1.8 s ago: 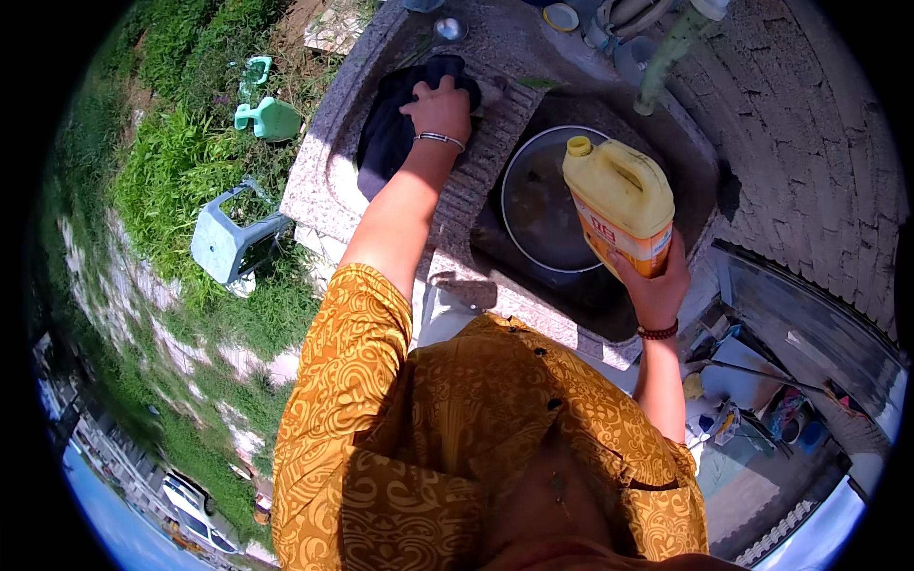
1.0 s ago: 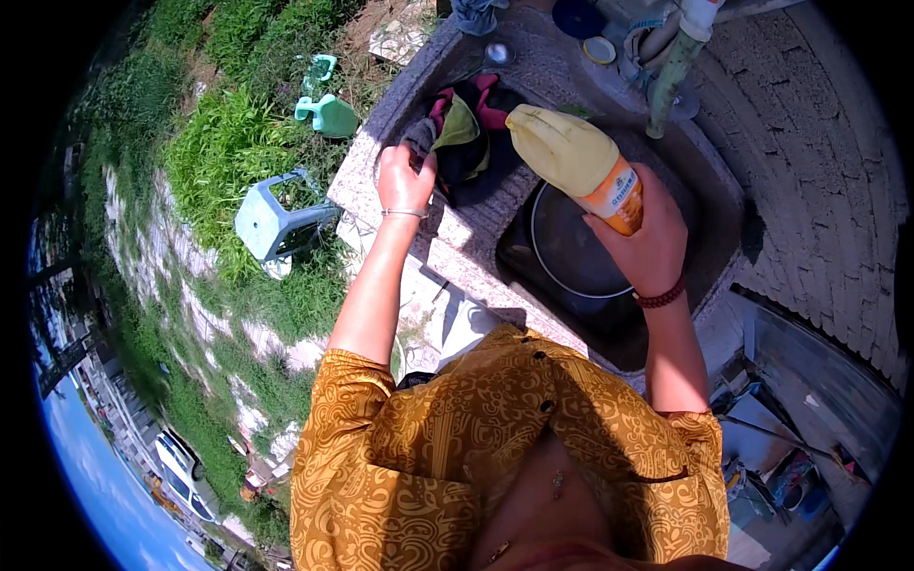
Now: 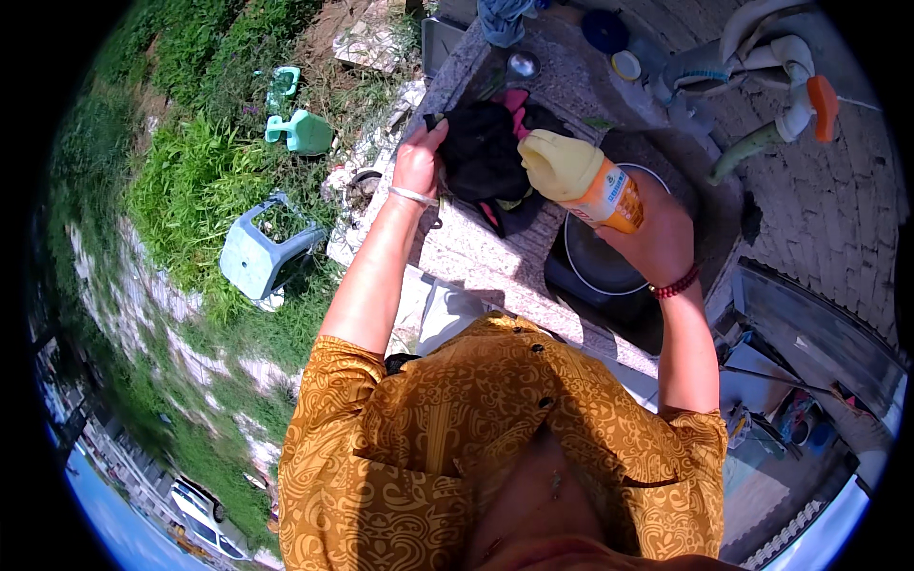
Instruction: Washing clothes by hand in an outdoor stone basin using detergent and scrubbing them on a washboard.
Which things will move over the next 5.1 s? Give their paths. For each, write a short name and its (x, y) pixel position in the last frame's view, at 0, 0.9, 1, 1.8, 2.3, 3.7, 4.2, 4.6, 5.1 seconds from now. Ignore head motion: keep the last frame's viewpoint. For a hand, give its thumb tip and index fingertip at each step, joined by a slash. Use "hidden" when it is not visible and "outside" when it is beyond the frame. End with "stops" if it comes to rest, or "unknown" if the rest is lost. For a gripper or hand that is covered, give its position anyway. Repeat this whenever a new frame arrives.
yellow detergent jug: (583, 180) (518, 164) (516, 160) (627, 232) (716, 226) (698, 225) stops
bundle of dark, pink and green clothes: (488, 157) (484, 165) (483, 166) (511, 151) (496, 148) (497, 159) (505, 152) (493, 148) (488, 148)
metal ladle: (521, 66) (521, 66) (521, 66) (521, 66) (521, 66) (522, 77) (686, 231) (732, 254) (727, 220)
left hand: (441, 115)/(453, 111) (457, 140)/(457, 134) (458, 138)/(456, 135) (509, 192)/(501, 175) (487, 188)/(482, 166) (492, 229)/(503, 211) (489, 207)/(497, 181) (480, 184)/(482, 155) (473, 179)/(478, 155)
right hand: (606, 223)/(628, 171) (576, 203)/(592, 151) (576, 203)/(593, 151) (612, 268)/(646, 238) (686, 234)/(708, 242) (532, 76)/(538, 79) (687, 252)/(682, 251) (728, 275)/(724, 277) (720, 237)/(722, 244)

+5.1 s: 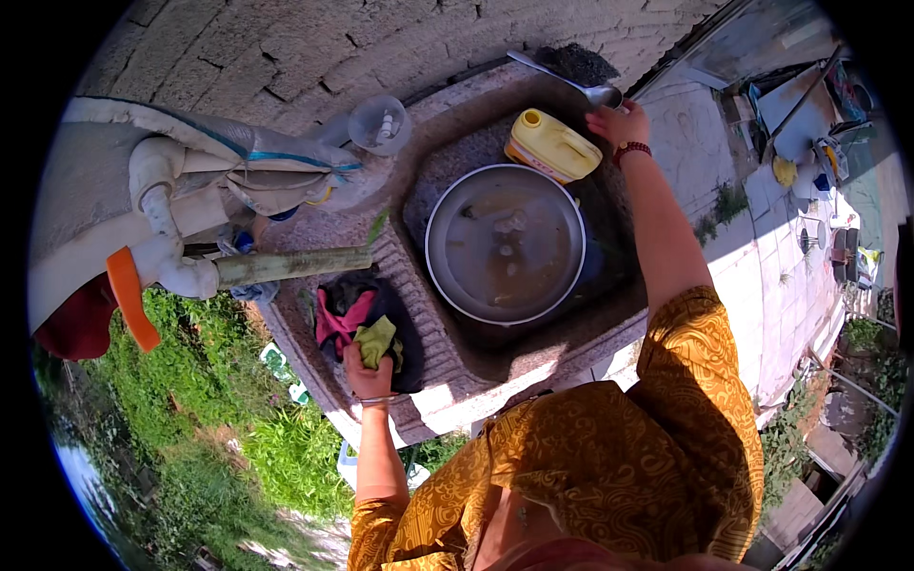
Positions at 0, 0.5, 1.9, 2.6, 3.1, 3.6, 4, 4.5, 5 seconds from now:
bundle of dark, pink and green clothes: (364, 325) (365, 326) (367, 327) (367, 329) (369, 328) (365, 326) (378, 337) (353, 257) (372, 282)
metal ladle: (578, 86) (580, 87) (584, 98) (599, 94) (599, 89) (584, 97) stops
left hand: (381, 353)/(364, 338) (381, 353)/(364, 339) (382, 354)/(364, 341) (380, 357)/(362, 342) (382, 358)/(363, 342) (390, 350)/(366, 334) (407, 352)/(377, 337) (346, 253)/(331, 249) (342, 255)/(336, 256)
right hand: (602, 101)/(617, 98) (599, 104)/(622, 86) (618, 105)/(620, 93) (600, 108)/(616, 88) (601, 108)/(624, 85) (517, 237)/(519, 220) (376, 339)/(386, 326) (343, 238)/(348, 227) (342, 244)/(350, 236)

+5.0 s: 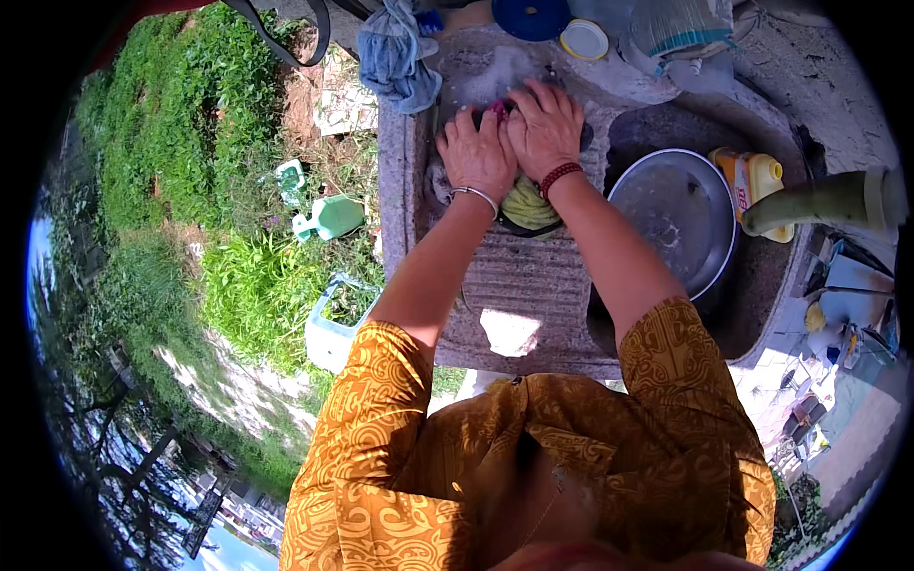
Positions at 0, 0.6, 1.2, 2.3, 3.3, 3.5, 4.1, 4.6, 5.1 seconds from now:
bundle of dark, pink and green clothes: (517, 174) (525, 187) (518, 204) (519, 173) (521, 205) (525, 207) (517, 192) (510, 180) (519, 177)
left hand: (503, 125)/(489, 120) (506, 139)/(498, 136) (509, 163)/(500, 155) (508, 129)/(496, 120) (521, 181)/(521, 166) (522, 184)/(514, 171) (514, 162)/(496, 146) (498, 129)/(488, 121) (510, 133)/(504, 126)
right hand: (515, 114)/(522, 112) (515, 125)/(518, 126) (521, 145)/(523, 145) (514, 112)/(515, 111) (534, 158)/(536, 157) (536, 172)/(534, 167) (528, 156)/(532, 156) (516, 123)/(528, 120) (525, 112)/(533, 113)

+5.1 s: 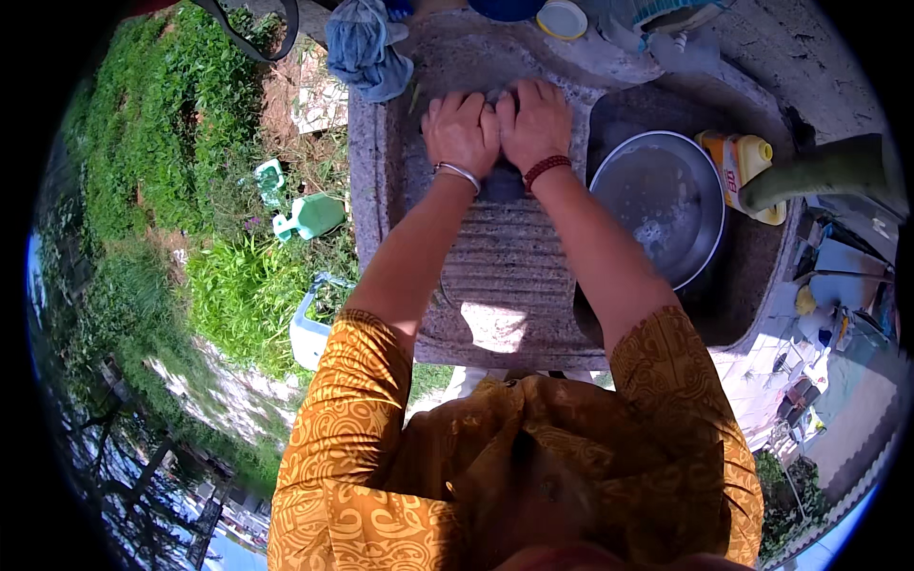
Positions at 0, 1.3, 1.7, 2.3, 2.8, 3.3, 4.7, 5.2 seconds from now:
bundle of dark, pink and green clothes: (500, 160) (499, 182) (501, 162) (501, 174) (493, 191) (492, 235) (478, 195) (481, 191)
round steel basin: (658, 208) (658, 208) (658, 208) (658, 208) (658, 208) (658, 208) (658, 208) (640, 206)
left hand: (489, 114)/(483, 108) (491, 148)/(488, 142) (490, 112)/(485, 108) (492, 114)/(483, 104) (500, 154)/(496, 145) (499, 227)/(492, 215) (463, 194)/(437, 181) (461, 191)/(437, 179)
right hand: (505, 93)/(513, 94) (501, 157)/(513, 156) (502, 98)/(511, 102) (500, 96)/(508, 97) (512, 134)/(519, 134) (507, 215)/(518, 215) (601, 243)/(614, 219) (657, 247)/(653, 241)

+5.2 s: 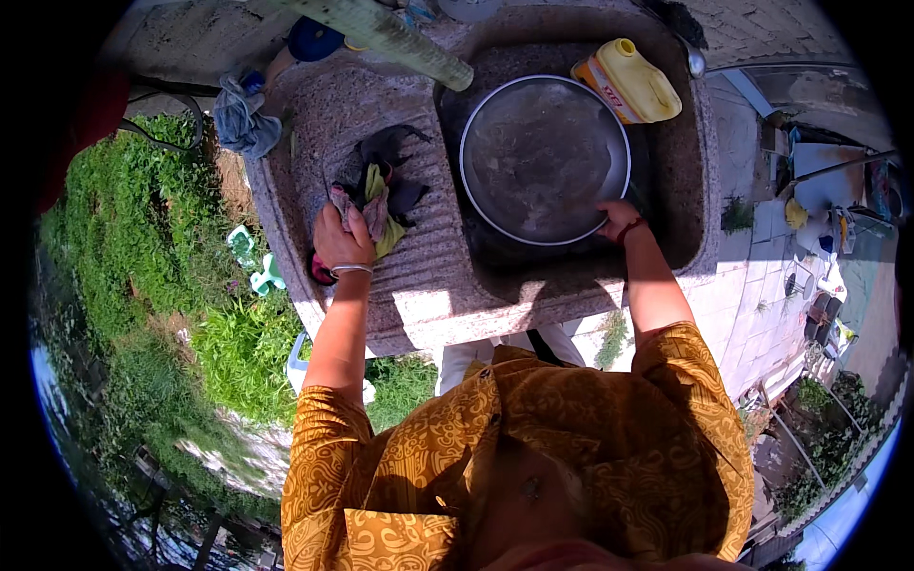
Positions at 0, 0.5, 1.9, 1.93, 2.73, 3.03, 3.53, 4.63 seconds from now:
yellow detergent jug: (630, 83) (630, 83) (630, 83) (630, 83) (630, 83) (586, 115) (606, 64) (610, 59)
bundle of dark, pink and green clothes: (374, 197) (371, 197) (342, 203) (340, 199) hidden hidden hidden (344, 303)
round steel basin: (544, 160) (576, 158) (484, 203) (477, 204) (409, 179) stops
left hand: (354, 203)/(335, 200) (355, 203)/(335, 197) (352, 199)/(335, 200) (351, 199)/(334, 200) (383, 243)/(346, 229) (380, 254)/(365, 251) (402, 290)/(377, 281) (446, 321)/(436, 306)
right hand: (591, 197)/(588, 194) (634, 197)/(634, 181) (577, 227)/(571, 214) (570, 228)/(564, 215) (487, 153)/(493, 150) (580, 173)/(586, 156) (645, 78)/(649, 65) (646, 69)/(663, 49)

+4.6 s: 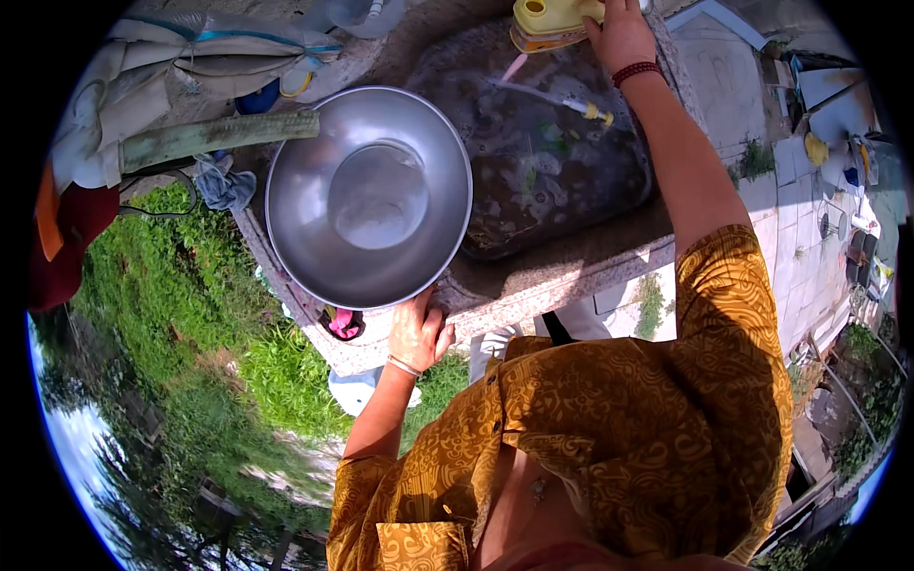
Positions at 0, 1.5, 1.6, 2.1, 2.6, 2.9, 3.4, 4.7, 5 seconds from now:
yellow detergent jug: (554, 20) (581, 31) stops
clump of green leaf scraps: (530, 178) (530, 178) (530, 178) (467, 260) (686, 320) hidden hidden hidden hidden
small green leaf: hidden (544, 73) (544, 73) (544, 73) (544, 73) (544, 73) (523, 73) hidden hidden
right hand: (595, 20)/outside (554, 123)/(572, 113) (526, 131)/(544, 112) (479, 258)/(480, 246) (697, 304)/(690, 301) (703, 207)/(704, 204) (546, 76)/(538, 60) (707, 249)/(717, 250) (526, 202)/(536, 176)

